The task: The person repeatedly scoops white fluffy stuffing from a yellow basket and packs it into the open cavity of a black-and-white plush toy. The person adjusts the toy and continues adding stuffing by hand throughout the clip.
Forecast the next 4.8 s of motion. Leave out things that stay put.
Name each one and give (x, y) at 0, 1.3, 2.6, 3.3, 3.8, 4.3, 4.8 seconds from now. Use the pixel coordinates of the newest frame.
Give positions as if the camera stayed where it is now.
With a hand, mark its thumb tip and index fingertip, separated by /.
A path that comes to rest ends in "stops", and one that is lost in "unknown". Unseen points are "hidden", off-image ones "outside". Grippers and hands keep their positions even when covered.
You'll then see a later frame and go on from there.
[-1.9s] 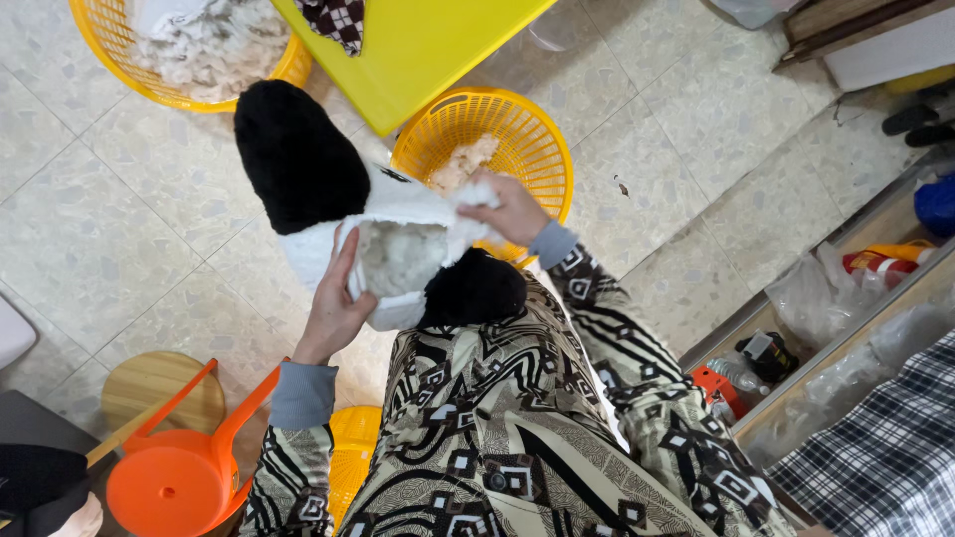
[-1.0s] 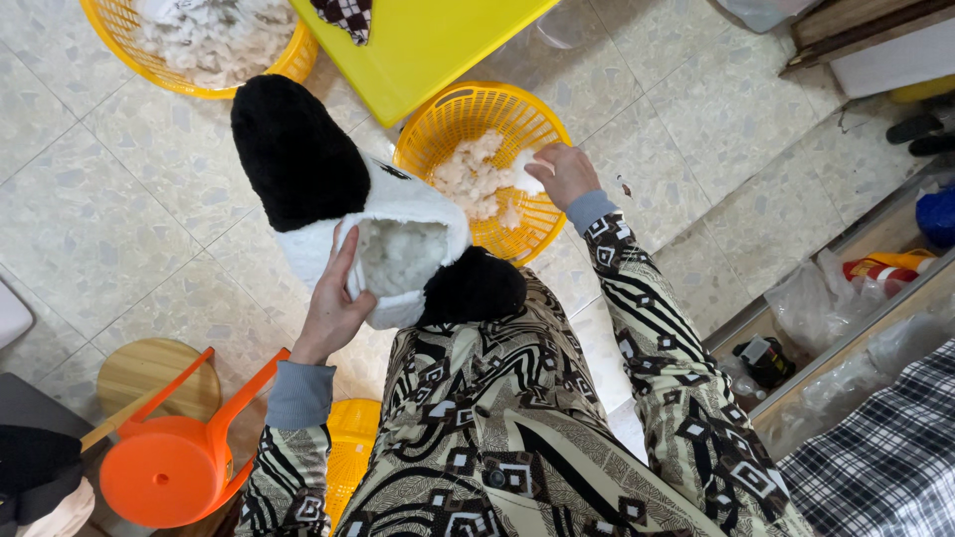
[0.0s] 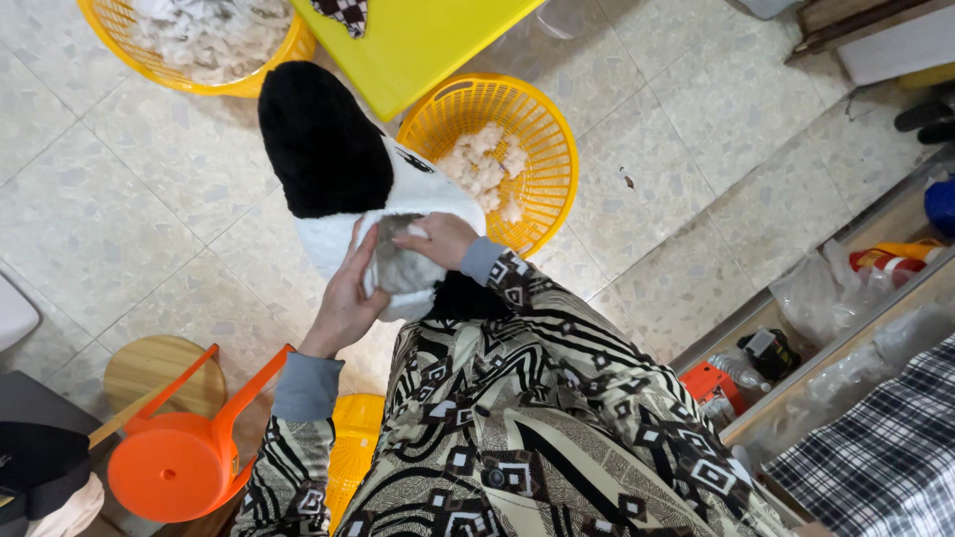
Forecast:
handful of white fluffy stuffing: (415, 231) (531, 168) hidden (437, 236) (532, 176) (541, 173) hidden
left hand: (380, 294)/(373, 220) (365, 298)/(349, 228) (375, 299)/(366, 229) (372, 298)/(361, 226) (366, 299)/(350, 232) (364, 304)/(347, 237) (383, 294)/(368, 224)
right hand: (402, 249)/(415, 238) (539, 165)/(538, 147) (414, 261)/(403, 248) (458, 233)/(446, 215) (535, 163)/(548, 163) (557, 172)/(567, 157) (425, 257)/(405, 248)

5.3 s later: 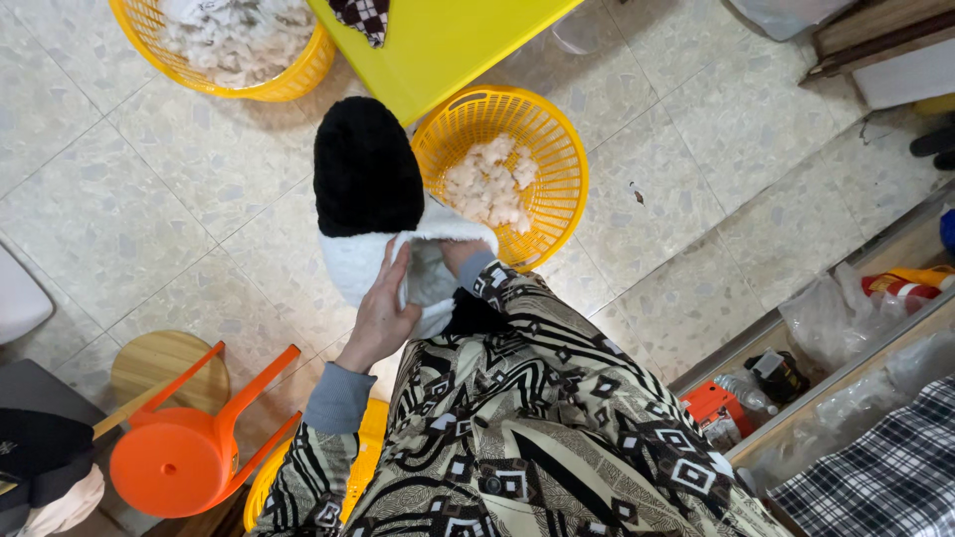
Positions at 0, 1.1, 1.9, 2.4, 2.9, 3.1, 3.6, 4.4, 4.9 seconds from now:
black-and-white plush panda: (391, 231) (395, 219) (384, 228) (388, 228) (393, 225) (394, 223) (395, 224) (405, 229) (423, 218)
handful of white fluffy stuffing: hidden (428, 240) (559, 173) (550, 186) (521, 165) (521, 170) (520, 182) (518, 202) hidden
left hand: (407, 313)/(401, 247) (408, 300)/(392, 228) (389, 301)/(368, 234) (393, 300)/(374, 232) (397, 301)/(381, 233) (401, 300)/(384, 231) (406, 306)/(400, 232) (401, 303)/(391, 232) (424, 302)/(428, 228)
right hand: (440, 248)/(446, 240) (420, 267)/(420, 230) (553, 170)/(572, 163) (565, 148)/(575, 171) (525, 191)/(562, 133) (491, 224)/(473, 185) (440, 242)/(434, 238) (522, 234)/(534, 180) (480, 225)/(481, 197)

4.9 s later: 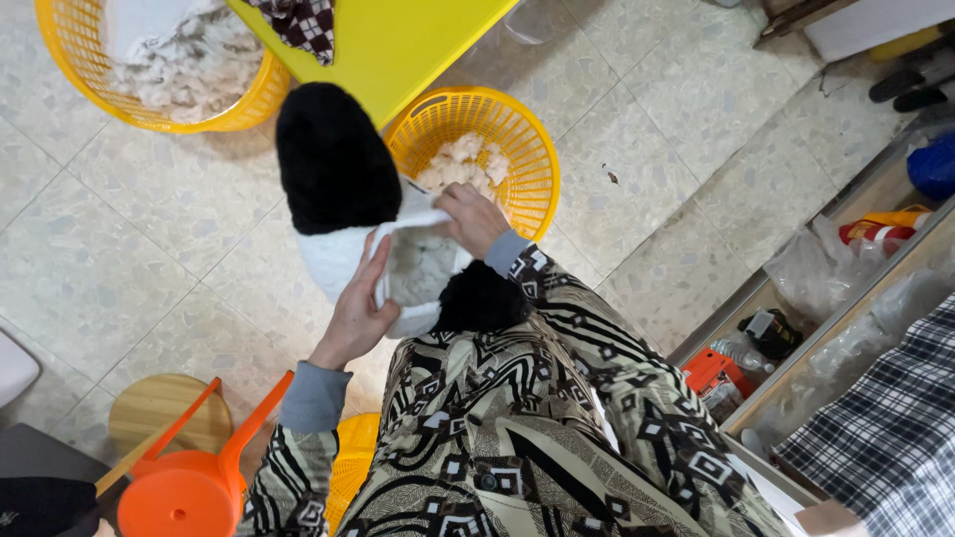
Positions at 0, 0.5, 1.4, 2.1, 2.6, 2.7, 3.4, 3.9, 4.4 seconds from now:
black-and-white plush panda: (382, 224) (568, 172) (630, 222) (614, 212) (623, 213) (618, 210) (590, 212) (583, 214) (565, 213)
handful of white fluffy stuffing: hidden hidden hidden (476, 198) hidden hidden hidden hidden (432, 206)
left hand: (390, 307)/(386, 232) (493, 191)/(515, 149) (593, 237)/(626, 209) (455, 198)/(461, 166) (471, 235)/(464, 160) (477, 218)/(469, 152) (550, 238)/(549, 234) (548, 215)/(552, 211) (438, 204)/(443, 186)
right hand: (442, 224)/(440, 197) (596, 174)/(599, 176) (655, 242)/(658, 257) (679, 238)/(670, 242) (687, 236)/(680, 240) (683, 236)/(677, 239) (634, 229)/(632, 240) (626, 226)/(624, 233) (626, 223)/(622, 223)

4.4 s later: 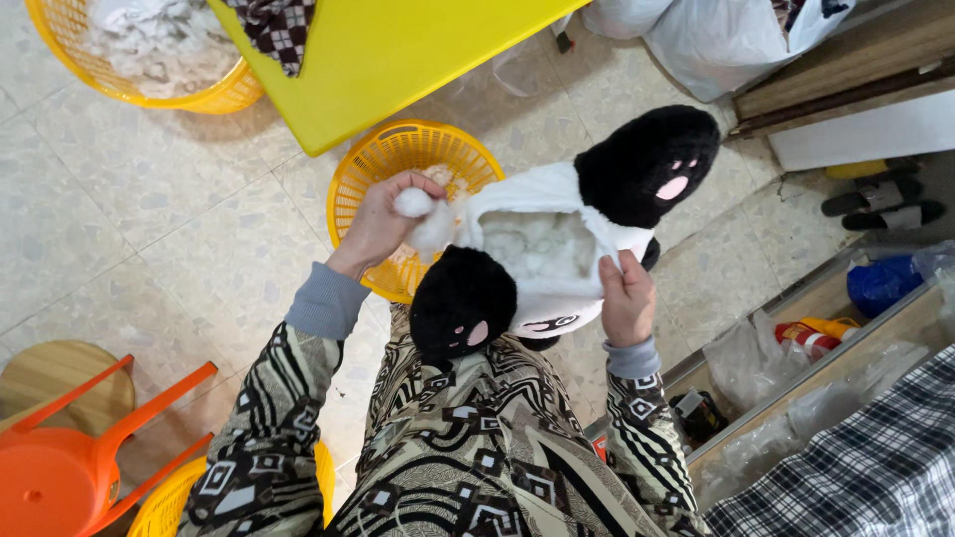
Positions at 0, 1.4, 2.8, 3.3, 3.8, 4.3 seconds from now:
black-and-white plush panda: (549, 243) (566, 241) (547, 228) (528, 222) (525, 214) (505, 214)
handful of white fluffy stuffing: (424, 215) hidden (380, 206) (385, 215) (391, 225) (397, 236)
left hand: (430, 214)/(438, 198) (514, 234)/(517, 221) (394, 212)/(375, 202) (506, 246)/(514, 228) (458, 220)/(467, 190) (402, 247)/(396, 219)
right hand: (605, 260)/(600, 260) (604, 262)/(605, 274) (606, 239)/(600, 242) (572, 236)/(567, 233) (555, 227)/(552, 233) (562, 222)/(556, 225)

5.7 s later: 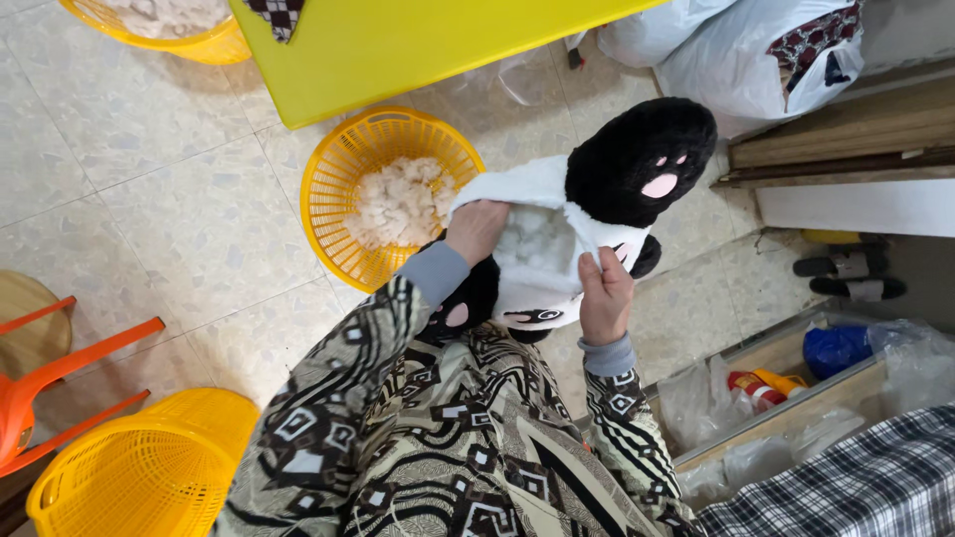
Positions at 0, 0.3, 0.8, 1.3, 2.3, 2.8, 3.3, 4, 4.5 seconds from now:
black-and-white plush panda: (549, 236) (551, 231) (544, 229) (540, 227) (533, 219) (536, 216) (526, 214) (531, 204) (519, 203)
handful of white fluffy stuffing: hidden (502, 231) (407, 207) (427, 210) (469, 216) (381, 202) (395, 201) hidden hidden
left hand: (493, 218)/(497, 217) (488, 232)/(508, 216) (406, 211)/(405, 196) (425, 214)/(435, 192) (472, 205)/(465, 188) (372, 184)/(375, 173) (389, 178)/(372, 165) (533, 213)/(533, 185) (499, 235)/(505, 221)
right hand: (586, 258)/(582, 267) (598, 254)/(593, 266) (599, 250)/(591, 255) (595, 250)/(586, 249) (600, 241)/(590, 236) (599, 233)/(589, 233) (590, 231)/(581, 233) (565, 230)/(556, 224) (583, 224)/(570, 204)

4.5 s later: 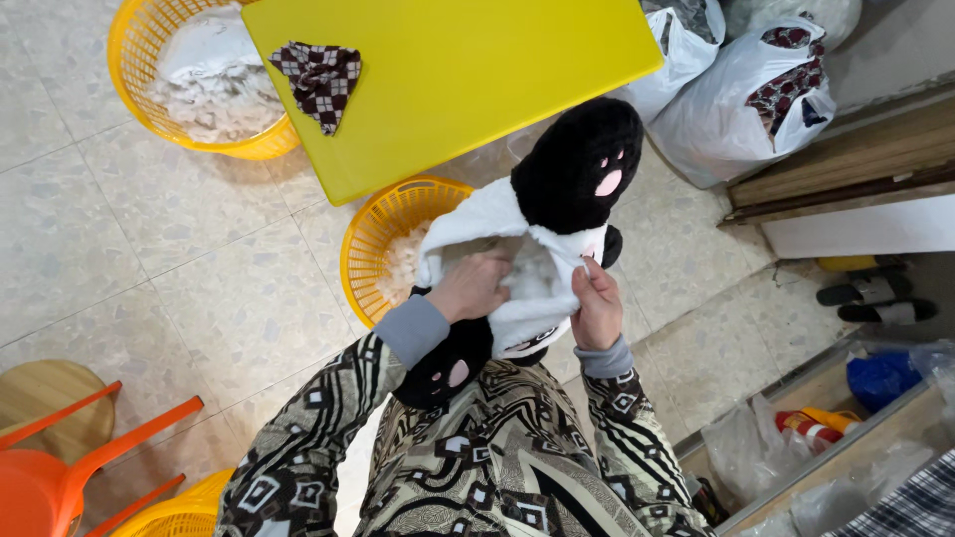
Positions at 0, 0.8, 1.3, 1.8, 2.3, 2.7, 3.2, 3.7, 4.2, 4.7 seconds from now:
black-and-white plush panda: (518, 260) (486, 271) (503, 264) (546, 269) (563, 267) (553, 270) (529, 271) (532, 275) (547, 274) (526, 271)
handful of white fluffy stuffing: hidden hidden (488, 282) (380, 229) (426, 251) (467, 272) (523, 300) (411, 248) (397, 263) hidden
left hand: (501, 290)/(506, 277) (453, 303)/(464, 295) (494, 288)/(504, 245) (378, 236)/(376, 220) (459, 243)/(459, 236) (546, 293)/(555, 271) (507, 315)/(522, 278) (409, 262)/(420, 252) (381, 263)/(375, 259) (478, 303)/(494, 283)
right hand: (579, 275)/(566, 258) (553, 277)/(535, 263) (558, 268)/(542, 256) (636, 281)/(617, 266) (643, 286)/(626, 268) (621, 289)/(606, 273) (613, 280)/(588, 264) (618, 283)/(597, 265) (636, 280)/(608, 255) (609, 281)/(585, 263)

